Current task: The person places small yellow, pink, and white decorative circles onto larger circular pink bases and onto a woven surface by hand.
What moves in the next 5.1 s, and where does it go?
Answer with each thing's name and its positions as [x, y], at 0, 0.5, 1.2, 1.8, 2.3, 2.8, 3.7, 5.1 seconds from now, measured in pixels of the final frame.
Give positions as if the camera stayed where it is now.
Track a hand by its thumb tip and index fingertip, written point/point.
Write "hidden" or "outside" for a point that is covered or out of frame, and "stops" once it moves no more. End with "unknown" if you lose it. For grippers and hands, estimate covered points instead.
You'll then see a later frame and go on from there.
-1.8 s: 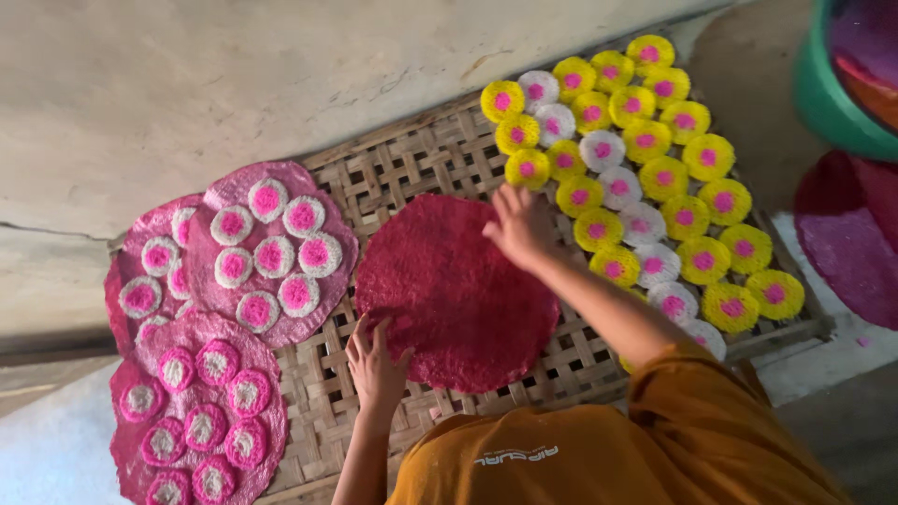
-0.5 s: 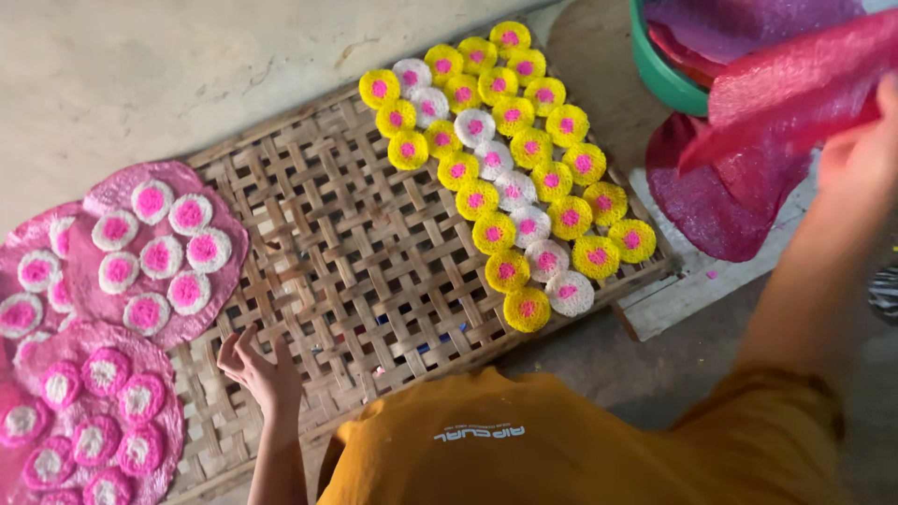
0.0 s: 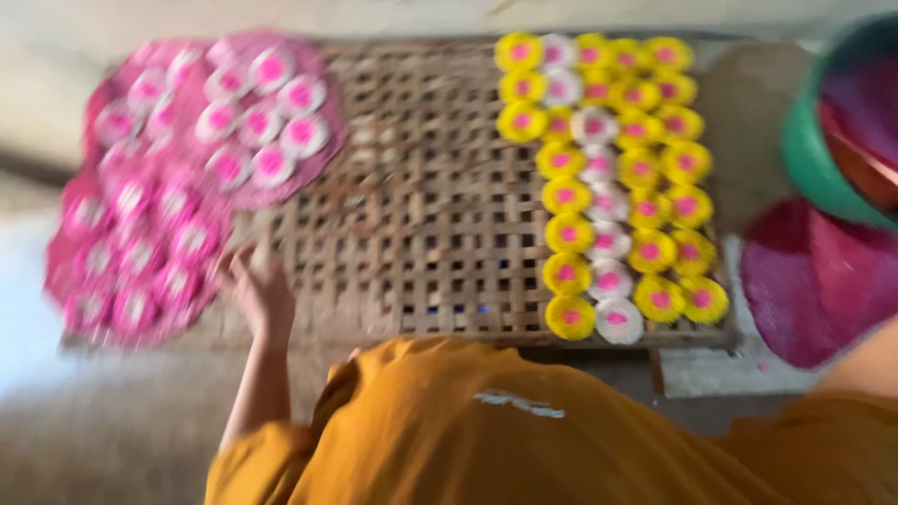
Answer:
mauve pink round sheet: [261, 118] [261, 118] [251, 97] [319, 157] [358, 199] [358, 199] [358, 199] [405, 214]
white disc with pink center: [271, 70] [271, 70] [271, 47] [377, 131] [430, 189] [446, 221] [513, 151] [530, 147]
white disc with pink center: [227, 81] [227, 81] [209, 51] [292, 95] [337, 119] [337, 119] [406, 158] [533, 186]
white disc with pink center: [217, 121] [217, 121] [208, 100] [290, 146] [349, 178] [349, 178] [349, 178] [405, 184]
white disc with pink center: [229, 166] [229, 166] [226, 155] [277, 203] [310, 220] [310, 220] [310, 220] [359, 216]
white disc with pink center: [272, 166] [272, 166] [266, 149] [302, 214] [321, 251] [321, 251] [321, 251] [345, 250]
white disc with pink center: [260, 123] [260, 123] [243, 97] [293, 158] [350, 183] stops
white disc with pink center: [303, 135] [303, 135] [292, 112] [337, 209] [358, 246] stops
white disc with pink center: [300, 95] [300, 95] [290, 71] [346, 155] [377, 204] stops
left hand: [278, 263]/[252, 247] [293, 173]/[277, 150] [328, 133]/[326, 112] [355, 215]/[365, 198] [413, 188]/[408, 155] [429, 222]/[418, 192] [409, 178]/[402, 152] [349, 174]/[370, 172]

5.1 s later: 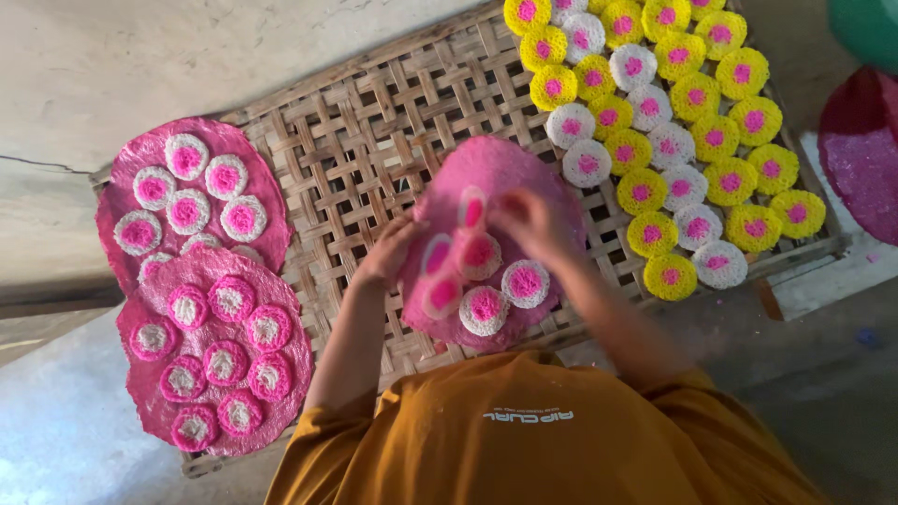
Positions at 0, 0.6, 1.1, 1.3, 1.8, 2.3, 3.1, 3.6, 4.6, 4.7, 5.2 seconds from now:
mauve pink round sheet: [488, 241] [450, 234] [470, 236] [490, 235] [454, 226] [448, 226] [514, 224] [524, 229] [495, 218] [509, 208] [436, 183]
white disc with pink center: [473, 210] [592, 208] [607, 201] stops
white disc with pink center: [436, 257] [395, 266] [459, 267] [489, 267] [568, 247] [611, 241] stops
white disc with pink center: [442, 296] [433, 296] [439, 297] [437, 294] [433, 287] [433, 287] [515, 293] [537, 291] [639, 277] stops
white disc with pink center: [477, 255] [477, 255] [477, 255] [477, 255] [477, 255] [477, 255] hidden hidden [536, 257] [535, 247] [493, 201]
white disc with pink center: [483, 310] [483, 310] [483, 310] [483, 310] [483, 310] [483, 310] hidden hidden hidden hidden [481, 268]
left hand: [426, 226]/[440, 214] [363, 245]/[382, 237] [411, 262]/[422, 262] [454, 264]/[465, 263] [369, 260]/[376, 256] [392, 287]/[392, 283] [498, 289]/[509, 287] [510, 297]/[519, 297] [467, 258]/[483, 249] [478, 255]/[497, 242] [410, 233]/[424, 220]
right hand: [500, 212]/[509, 196] [595, 205]/[602, 200] [533, 234]/[535, 223] [501, 269]/[496, 256] [576, 252]/[590, 243] [622, 240]/[635, 226] [519, 300]/[526, 278] [539, 297]/[535, 286] [543, 262]/[553, 238] [516, 252]/[523, 232] [508, 195]/[504, 193]

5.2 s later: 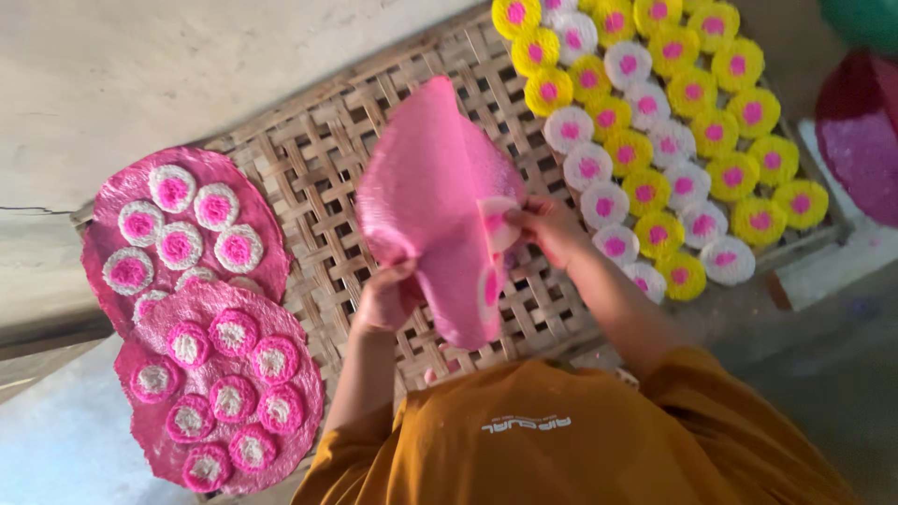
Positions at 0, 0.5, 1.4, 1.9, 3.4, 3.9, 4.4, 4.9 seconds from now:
mauve pink round sheet: [438, 208] [392, 202] [376, 162] [373, 174] [374, 185] [382, 192] [361, 207] [436, 176]
white disc with pink center: [498, 222] [479, 44] [479, 51] stops
white disc with pink center: [490, 289] [432, 255] [453, 188] [446, 193] [495, 89] stops
white disc with pink center: [534, 274] [534, 274] hidden hidden [443, 203] [479, 163] [508, 115] [507, 128]
left hand: [415, 264]/[429, 247] [357, 287]/[367, 279] [423, 226]/[421, 211] [384, 242]/[394, 217] [413, 241]/[417, 226] [382, 258]/[384, 243] [354, 287]/[360, 278] [479, 237]/[469, 212]
right hand: [511, 210]/[507, 208] [489, 41]/[493, 33] [451, 204]/[436, 186] [468, 173]/[456, 177] [450, 205]/[440, 202] [501, 142]/[487, 148] [516, 116]/[524, 97] [467, 234]/[455, 176]

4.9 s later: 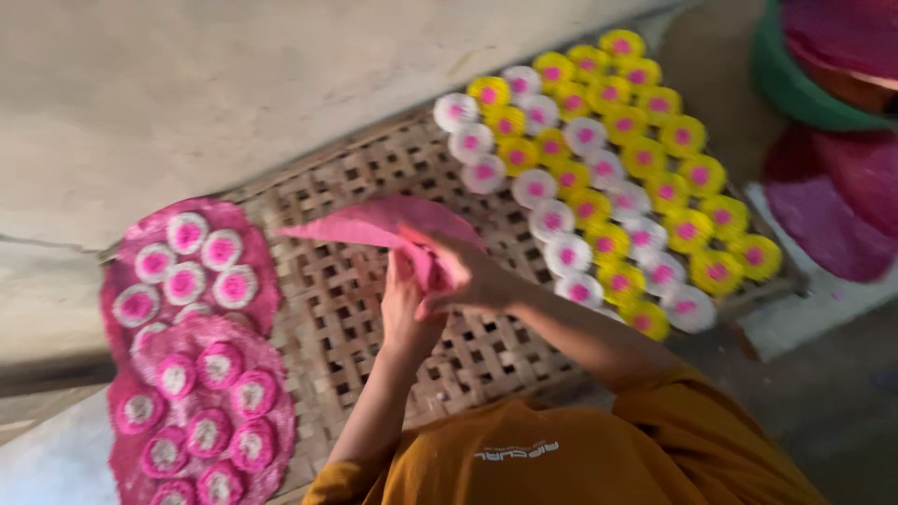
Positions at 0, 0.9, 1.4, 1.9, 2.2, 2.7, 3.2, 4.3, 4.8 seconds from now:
mauve pink round sheet: [400, 229] [851, 106] hidden hidden hidden hidden hidden hidden hidden
bright pink round sheet: [202, 412] [202, 412] [202, 412] [202, 412] [191, 447] [280, 375] [321, 359] stops
pink disc with white center: [175, 376] [175, 376] [175, 376] [175, 376] [169, 398] [313, 316] [346, 293] [482, 218] [468, 208]
pink disc with white center: [139, 408] [139, 408] [139, 408] [139, 408] [129, 432] [276, 302] [304, 277] [304, 277] [369, 276]
pink disc with white center: [171, 497] [171, 497] [171, 497] [171, 497] outside [221, 400] [281, 337] stops
pink disc with white center: [219, 485] [219, 485] [219, 485] [219, 485] [214, 504] [276, 416] [304, 384] stops
pink disc with white center: [163, 452] [163, 452] [163, 452] [163, 452] [150, 481] [233, 373] [279, 336] stops
pink disc with white center: [253, 446] [253, 446] [253, 446] [253, 446] [244, 464] [324, 417] [358, 403] stops
pink disc with white center: [208, 432] [208, 432] [208, 432] [208, 432] [205, 449] [304, 372] [361, 352] stops
pink disc with white center: [219, 365] [219, 365] [219, 365] [219, 365] [204, 390] [329, 359] [361, 357] stops
left hand: [442, 284]/[432, 260] [554, 318]/[538, 295] [388, 422]/[369, 415] [256, 361]/[219, 373] [250, 350]/[232, 348] [389, 363]/[385, 346] [348, 295]/[329, 284] [360, 287]/[334, 269] [368, 283]/[344, 270]
right hand: [427, 281]/[416, 229] outside [770, 79]/[790, 64] [625, 201]/[643, 178] [530, 266]/[536, 249] [512, 295]/[515, 282] [481, 308]/[476, 304] [493, 212]/[492, 201] [467, 200]/[471, 190]

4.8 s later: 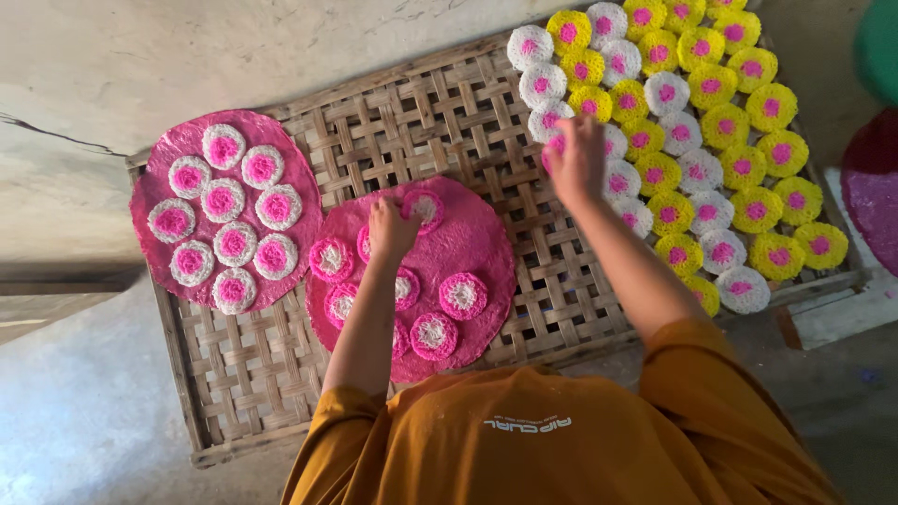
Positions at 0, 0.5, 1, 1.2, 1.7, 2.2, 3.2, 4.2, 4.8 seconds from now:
bright pink round sheet: [411, 279] [445, 274] [473, 267] [473, 267] [487, 266] [499, 259] [501, 254] [522, 263] [493, 240]
pink disc with white center: [554, 151] [581, 143] stops
pink disc with white center: [420, 210] [485, 221] [585, 205] [573, 189] [575, 184] [599, 180] stops
pink disc with white center: [331, 258] [392, 218] [416, 204] [416, 204] [439, 202] [556, 209] [605, 222] stops
pink disc with white center: [344, 304] [378, 266] [407, 252] [407, 252] [418, 252] [424, 248] [487, 261] [615, 263] [615, 263]
pink disc with white center: [366, 243] [429, 230] [464, 222] [464, 222] [470, 217] [487, 215] hidden [534, 233] [623, 280]
pink disc with white center: [397, 338] [388, 309] [410, 299] [410, 299] [418, 296] [424, 286] hidden hidden [438, 284]
pink disc with white center: [403, 288] [446, 289] [462, 265] [462, 265] [462, 265] [462, 265] hidden hidden [457, 243]
pink disc with white center: [462, 296] [480, 312] [484, 248] stops
pink disc with white center: [432, 335] [441, 335] [461, 314] stops
left hand: [418, 217]/[395, 200] [482, 231]/[460, 203] [406, 223]/[393, 197] [394, 216]/[386, 201] [417, 217]/[422, 213] [411, 210]/[418, 211] [433, 251]/[440, 245] [474, 246]/[489, 234] [419, 212]/[429, 200]
right hand: [542, 147]/[551, 136] [497, 220]/[497, 217] [594, 202]/[587, 197] [595, 185]/[591, 180] [546, 188]/[563, 177] [565, 211]/[564, 201] [504, 264]/[501, 255] [509, 248]/[523, 225] [639, 281]/[634, 268]

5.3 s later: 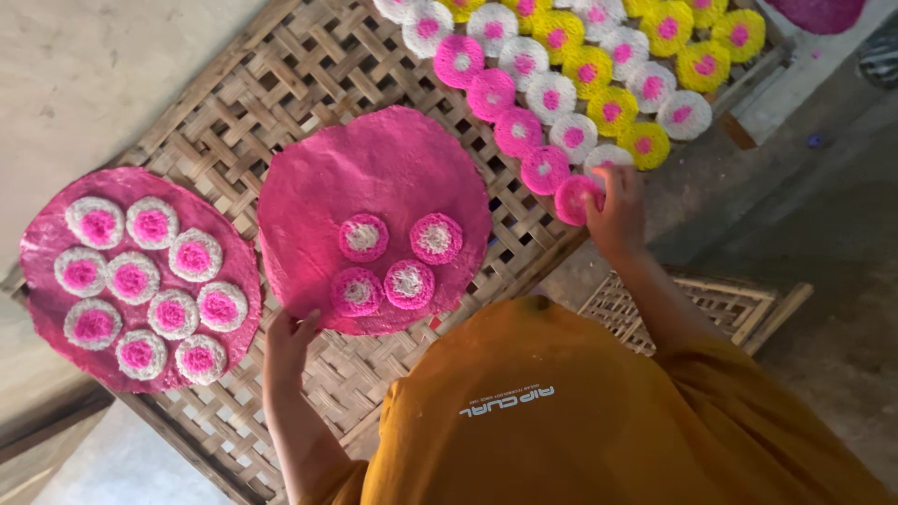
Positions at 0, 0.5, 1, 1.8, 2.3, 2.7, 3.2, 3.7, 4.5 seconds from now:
bright pink round sheet: [375, 220] [371, 213] [309, 181] [310, 201] stops
pink disc with white center: [577, 199] [546, 216] stops
pink disc with white center: [356, 292] [388, 236] [400, 102] outside outside stops
pink disc with white center: [363, 237] [363, 237] [363, 237] [333, 209] [326, 229] [285, 227] [352, 42] [331, 34] [331, 34]
pink disc with white center: [435, 238] [435, 238] [435, 238] [435, 238] [435, 238] [435, 238] [435, 238] [435, 238] [356, 115]
pink disc with white center: [408, 283] [382, 260] [356, 237] [374, 253] [374, 253] [374, 253] [374, 253] [370, 251] [365, 252]
left hand: [314, 307]/[313, 296] [346, 255]/[349, 233] [231, 248]/[217, 249] [316, 197]/[279, 194] [304, 237]/[298, 231] [294, 227]/[271, 216] [337, 285]/[312, 268] [375, 277]/[350, 255] [373, 280]/[327, 262]
right hand: [588, 195]/[595, 175] [389, 251]/[382, 236] [398, 80]/[393, 71] outside [321, 178]/[296, 168] [296, 191]/[291, 203] [352, 39]/[355, 26] [352, 176]/[342, 163] [380, 101]/[378, 86]

